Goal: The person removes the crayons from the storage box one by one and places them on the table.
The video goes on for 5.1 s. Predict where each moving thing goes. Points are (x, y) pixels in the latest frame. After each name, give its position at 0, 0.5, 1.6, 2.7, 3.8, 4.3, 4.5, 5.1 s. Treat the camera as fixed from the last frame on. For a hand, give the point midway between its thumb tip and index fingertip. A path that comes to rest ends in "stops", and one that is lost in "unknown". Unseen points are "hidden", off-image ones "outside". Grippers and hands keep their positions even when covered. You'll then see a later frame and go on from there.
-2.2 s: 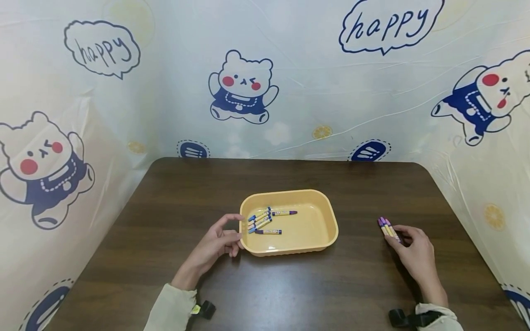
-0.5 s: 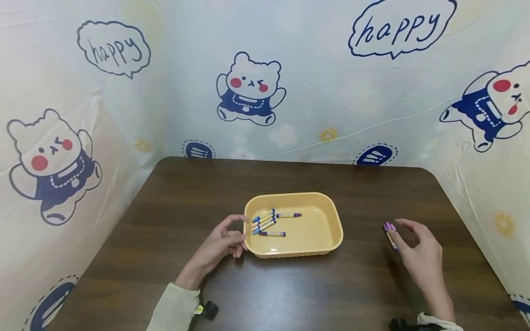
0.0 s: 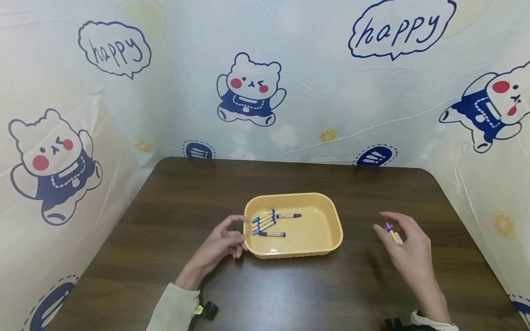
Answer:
dark blue crayon: (272, 234) (272, 234) (272, 234) (281, 242) (286, 221) (287, 214) (288, 212) (292, 208)
right hand: (371, 223) (345, 218) (265, 230) (280, 243) (276, 226) (280, 217) (281, 215) (283, 210)

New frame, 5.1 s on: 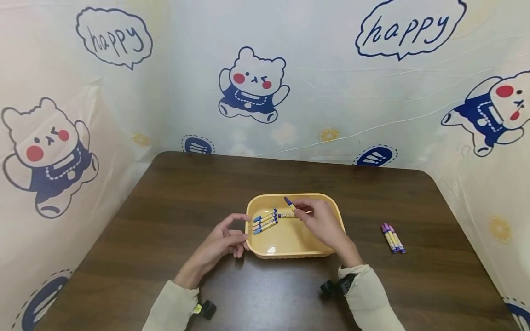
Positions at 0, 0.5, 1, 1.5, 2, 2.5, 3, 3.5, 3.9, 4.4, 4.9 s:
dark blue crayon: (292, 207) (302, 211) (354, 215) (390, 232) (388, 232) stops
right hand: (284, 208) (294, 213) (346, 214) (380, 226) (380, 231) (379, 237) (383, 235) (381, 234) stops

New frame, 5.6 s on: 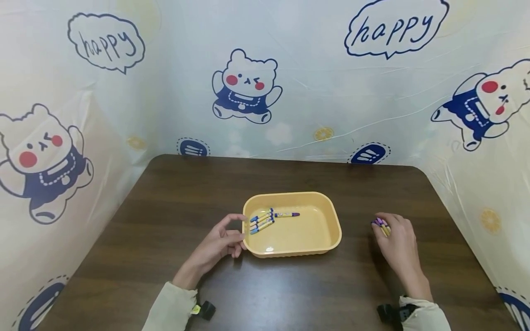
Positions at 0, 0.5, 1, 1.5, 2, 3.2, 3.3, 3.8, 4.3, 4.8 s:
right hand: (368, 221) (352, 219) (336, 213) (315, 210) (285, 211) (259, 227) (259, 227) (256, 228) (256, 234) (258, 232)

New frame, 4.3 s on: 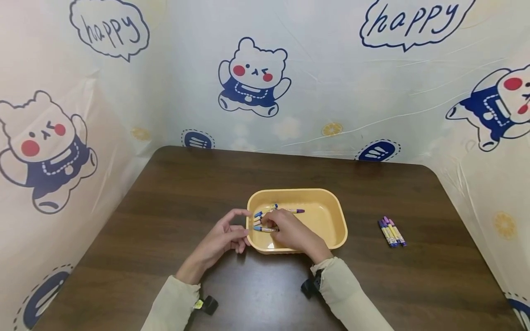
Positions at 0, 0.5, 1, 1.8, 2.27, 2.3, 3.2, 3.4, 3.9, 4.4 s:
light blue crayon: (267, 230) (268, 229) (270, 221) (283, 211) (287, 207) (288, 207) (313, 210) (325, 211) (354, 217) (372, 223)
right hand: (260, 230) (263, 228) (265, 222) (274, 214) (281, 210) (282, 210) (307, 212) (318, 215) (347, 221) (366, 227)

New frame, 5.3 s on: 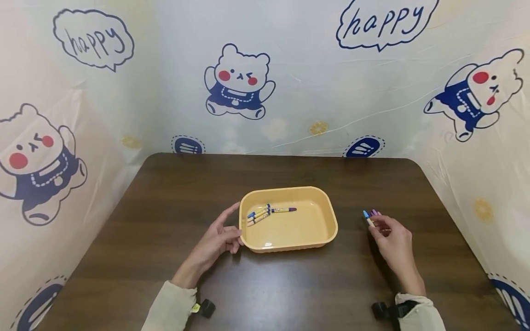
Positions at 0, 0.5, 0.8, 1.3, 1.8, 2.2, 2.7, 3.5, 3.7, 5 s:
light blue crayon: (370, 222) (373, 225) (372, 227) (373, 226) (373, 225) (367, 226) (365, 227) (364, 228) stops
right hand: (365, 226) (368, 228) (368, 230) (369, 226) (370, 225) (363, 228) (361, 230) (362, 225) (363, 223) (330, 207)

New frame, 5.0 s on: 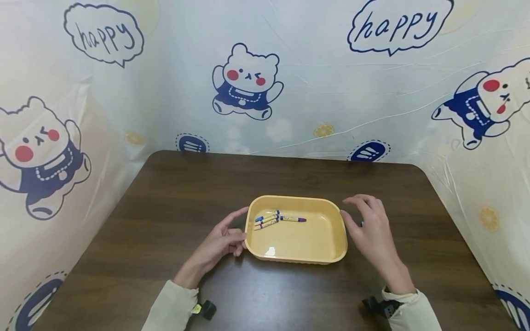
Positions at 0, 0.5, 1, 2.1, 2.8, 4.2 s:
dark purple crayon: (293, 219) (293, 219) (291, 218) (291, 225) (296, 223) (305, 208)
right hand: (335, 210) (307, 208) (278, 215) (281, 220) (289, 224) (297, 210)

